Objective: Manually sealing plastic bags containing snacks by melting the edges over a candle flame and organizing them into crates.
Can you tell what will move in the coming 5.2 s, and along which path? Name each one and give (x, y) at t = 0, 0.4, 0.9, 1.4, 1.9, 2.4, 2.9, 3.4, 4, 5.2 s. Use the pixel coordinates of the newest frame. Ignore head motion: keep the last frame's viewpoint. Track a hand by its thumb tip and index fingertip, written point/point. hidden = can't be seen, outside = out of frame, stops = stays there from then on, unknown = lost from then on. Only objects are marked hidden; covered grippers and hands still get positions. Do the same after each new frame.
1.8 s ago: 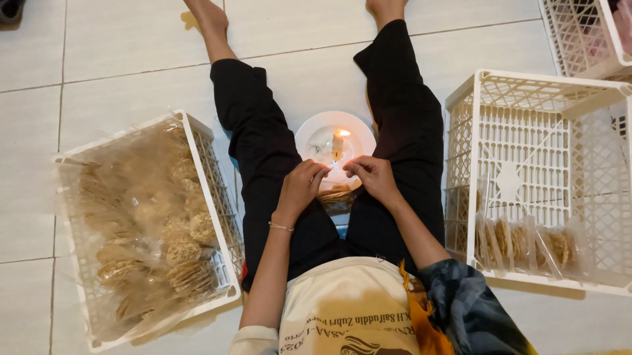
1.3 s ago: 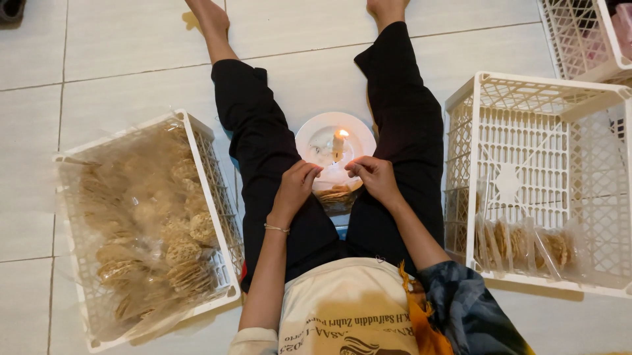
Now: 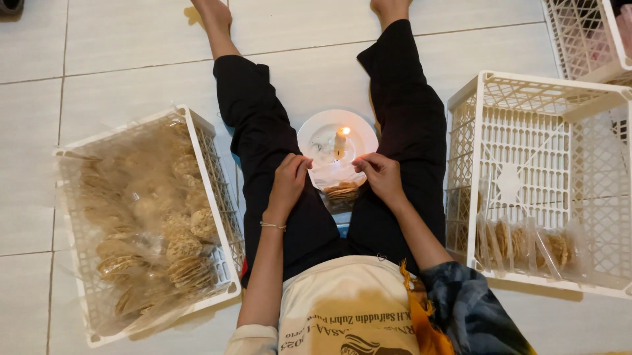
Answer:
left hand: (311, 160)/(310, 169) (347, 165)/(340, 166) (341, 166)/(334, 175) (343, 167)/(341, 178) (342, 166)/(341, 178) (340, 165)/(341, 176) (337, 163)/(339, 174) (338, 163)/(339, 174) (336, 164)/(338, 175) (340, 173)/(337, 173)
right hand: (355, 160)/(353, 162) (353, 162)/(352, 166) (353, 164)/(351, 169) (354, 164)/(350, 168) (349, 170)/(349, 157) (351, 170)/(353, 150) (342, 175)/(342, 171) stops

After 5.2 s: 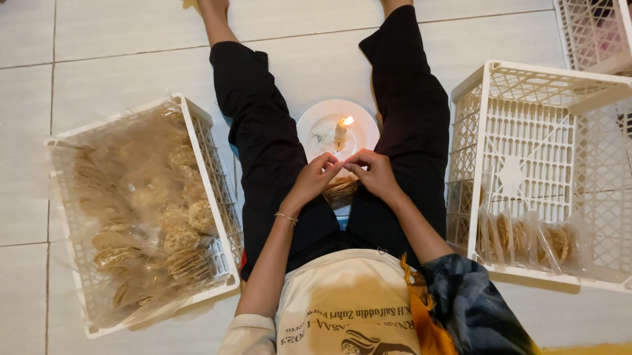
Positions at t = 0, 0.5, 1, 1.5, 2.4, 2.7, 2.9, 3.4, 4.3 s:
clear plastic bag of round crackers: (341, 184) (343, 182) (340, 182) (340, 181) (340, 177) (339, 176) stops
left hand: (341, 166)/(337, 166) (340, 162)/(340, 167) (337, 161)/(338, 165) (331, 163)/(333, 164) (321, 151)/(322, 156) (321, 149)/(321, 148) (319, 147)/(320, 148) (321, 153)/(320, 156) (313, 150)/(311, 154)
right hand: (344, 167)/(345, 164) (353, 156)/(348, 150) (348, 157)/(345, 158) (348, 153)/(347, 155) (354, 144)/(352, 146) stops

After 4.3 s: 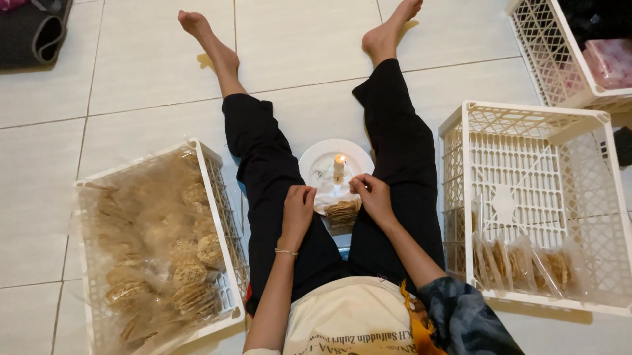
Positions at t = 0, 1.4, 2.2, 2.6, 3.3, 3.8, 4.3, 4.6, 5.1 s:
left hand: (314, 189)/(313, 193) (340, 193)/(339, 201) (340, 192)/(340, 200) (342, 193)/(340, 199) (342, 193)/(342, 199) (343, 195)/(342, 201) (342, 197)/(340, 201) stops
right hand: (354, 181)/(350, 183) (343, 191)/(342, 191) (341, 192)/(341, 190) (344, 192)/(342, 191) (342, 192)/(342, 191) (344, 192)/(343, 193) (343, 194)/(343, 194) (343, 192)/(341, 190) (340, 194)/(340, 197)

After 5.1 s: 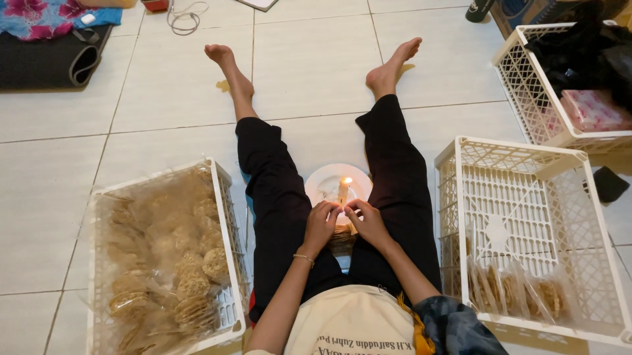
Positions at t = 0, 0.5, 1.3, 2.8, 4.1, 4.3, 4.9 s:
clear plastic bag of round crackers: (344, 230) (342, 231) (339, 228) (341, 212) stops
left hand: (343, 207)/(342, 212) (343, 208)/(342, 212) (339, 205)/(339, 208) (313, 185)/(321, 184) (310, 188)/(317, 192) stops
right hand: (344, 208)/(344, 211) (345, 206)/(345, 212) (343, 210)/(341, 215) (361, 191)/(354, 200) (349, 183)/(345, 191) stops

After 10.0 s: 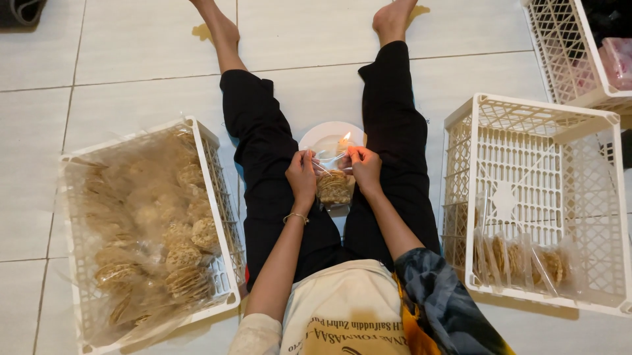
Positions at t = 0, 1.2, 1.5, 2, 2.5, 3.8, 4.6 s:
left hand: (306, 151)/(314, 155) (333, 161)/(330, 160) (334, 164)/(331, 168) (340, 170)/(338, 174) (339, 171)/(338, 174) (338, 172)/(337, 174) (333, 166)/(333, 169)
right hand: (351, 148)/(345, 156) (348, 158)/(344, 165) (349, 159)/(344, 163) (341, 169)/(343, 160) (341, 174)/(341, 163) (346, 168)/(347, 150) (344, 165)/(347, 152)

